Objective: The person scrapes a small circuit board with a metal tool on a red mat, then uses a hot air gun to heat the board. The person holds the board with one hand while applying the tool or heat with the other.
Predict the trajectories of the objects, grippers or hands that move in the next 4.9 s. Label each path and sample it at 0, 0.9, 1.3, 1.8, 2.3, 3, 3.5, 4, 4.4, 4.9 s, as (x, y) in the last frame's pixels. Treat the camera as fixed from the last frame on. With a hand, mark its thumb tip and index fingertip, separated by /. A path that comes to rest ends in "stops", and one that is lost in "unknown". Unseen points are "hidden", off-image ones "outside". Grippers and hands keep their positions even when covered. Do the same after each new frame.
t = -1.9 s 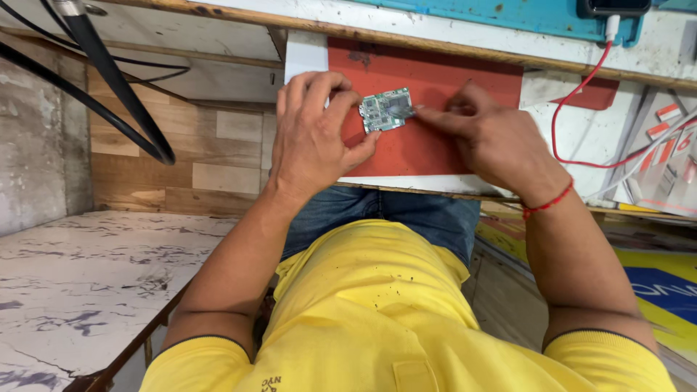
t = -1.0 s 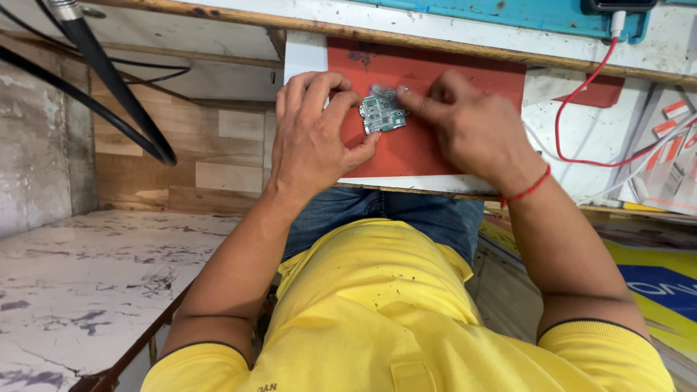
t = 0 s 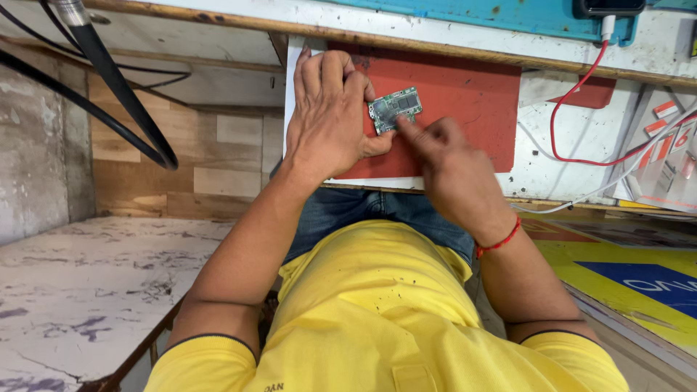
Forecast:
purple and teal toothbrush: (392, 114) (391, 116) (418, 85) (417, 83) (385, 94) (410, 94) (412, 92) (413, 88) (385, 113) (397, 116)
left hand: (386, 141)/(364, 99) (384, 137)/(374, 97) (389, 132)/(373, 101) (389, 130)/(371, 95) (385, 132)/(374, 90) (388, 131)/(377, 89) (387, 132)/(374, 94) (386, 130)/(370, 101) (380, 127)/(366, 99) (383, 127)/(364, 92)
right hand: (434, 156)/(408, 114) (430, 158)/(409, 121) (436, 143)/(420, 102) (441, 140)/(419, 98) (423, 146)/(399, 107) (440, 137)/(418, 99) (440, 138)/(418, 101) (438, 137)/(419, 102) (429, 148)/(404, 110) (425, 147)/(396, 107)

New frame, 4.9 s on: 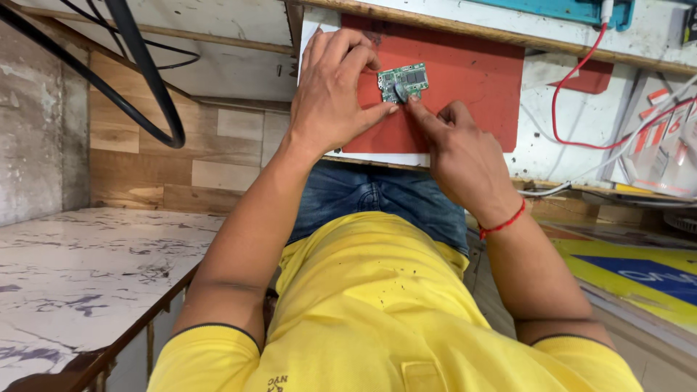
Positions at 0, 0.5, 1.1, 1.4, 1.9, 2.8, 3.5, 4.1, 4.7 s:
small green circuit board: (402, 83) (407, 70) (402, 75) (405, 73) (408, 65) (404, 72) (405, 72) (404, 68) (404, 76)
purple and teal toothbrush: (403, 94) (388, 84) (424, 57) (411, 76) (423, 64) (417, 53) (419, 66) (397, 62) (391, 84)
left hand: (389, 105)/(372, 68) (390, 103)/(378, 62) (391, 103)/(379, 64) (391, 99)/(378, 62) (392, 99)/(381, 62) (390, 96)/(380, 57) (389, 99)/(375, 63) (387, 99)/(374, 61) (385, 102)/(375, 56)
right hand: (430, 125)/(402, 84) (440, 120)/(410, 84) (448, 120)/(426, 77) (445, 120)/(423, 78) (448, 122)/(429, 75) (442, 106)/(425, 68) (451, 110)/(423, 68) (436, 111)/(405, 69) (429, 122)/(397, 76)

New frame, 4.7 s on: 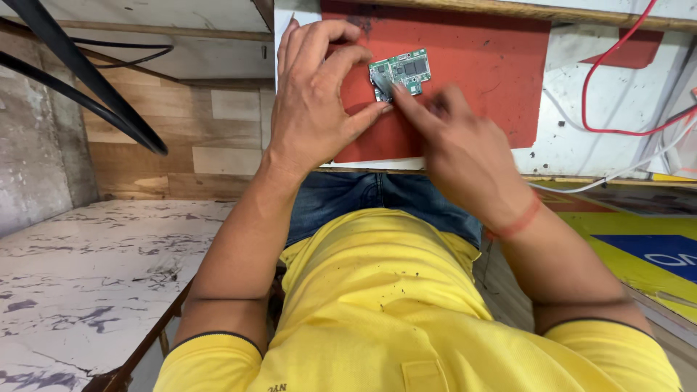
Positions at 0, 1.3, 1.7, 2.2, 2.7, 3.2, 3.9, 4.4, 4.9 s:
small green circuit board: (400, 74) (375, 85) (375, 85) (375, 85) (368, 68) (367, 74) (363, 63) stops
purple and teal toothbrush: (386, 84) (497, 67) stops
black hot air gun with hose: hidden outside (365, 41) (245, 111) (270, 122) (269, 124) (267, 129) (283, 141) (277, 130)
left hand: (380, 103)/(364, 54) outside (335, 123)/(289, 104) (297, 74)/(308, 57) (326, 96)/(325, 66) (330, 100)/(318, 68) (322, 101)/(313, 71) (337, 115)/(319, 84) (340, 112)/(322, 80)
right hand: (431, 124)/(392, 74) (453, 97)/(479, 40) (399, 65)/(417, 22) (404, 88)/(430, 43) (413, 84)/(389, 37) (398, 76)/(372, 40) stops

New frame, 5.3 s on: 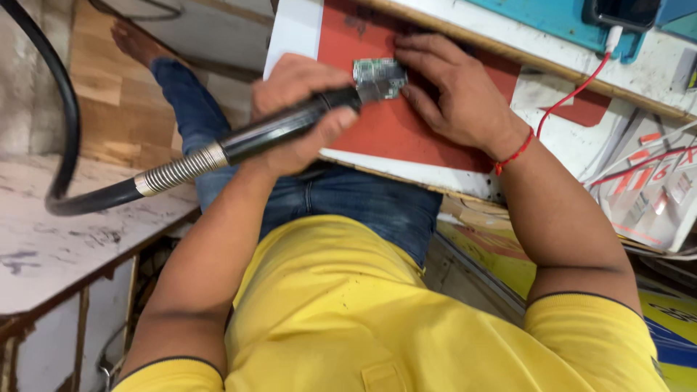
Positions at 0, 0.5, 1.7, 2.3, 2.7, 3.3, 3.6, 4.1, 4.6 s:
small green circuit board: (379, 77) (386, 87) (377, 95) (377, 97) (376, 97) (375, 93) stops
black hot air gun with hose: (289, 124) (289, 113) (272, 120) (294, 132) (274, 118) (280, 127) (269, 113) (269, 117) (275, 115)
left hand: (348, 120)/(339, 85) (355, 109)/(344, 78) (338, 98)/(321, 73) (349, 114)/(332, 87) (339, 107)/(321, 78) (342, 120)/(328, 90) (337, 103)/(320, 82) (338, 109)/(322, 79) (342, 113)/(326, 79)

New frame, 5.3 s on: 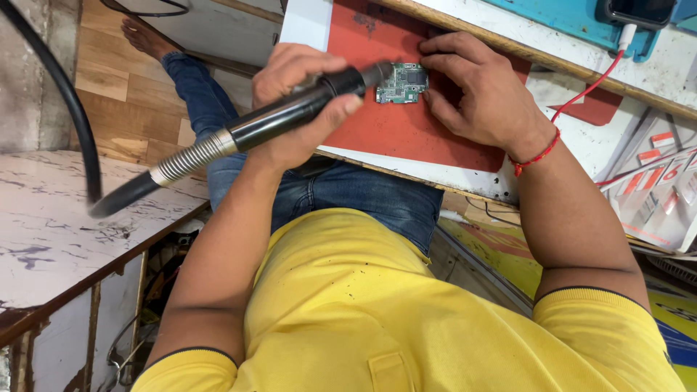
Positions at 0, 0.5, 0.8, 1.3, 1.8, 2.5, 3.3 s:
black hot air gun with hose: (296, 110) (306, 118) (311, 117) (299, 110) (296, 106) (291, 111) (305, 123)
right hand: (428, 92)/(423, 61) (430, 91)/(420, 60) (425, 90)/(416, 56) (423, 91)/(416, 54) (426, 89)/(417, 55) (423, 107)/(414, 59) (425, 92)/(414, 55)

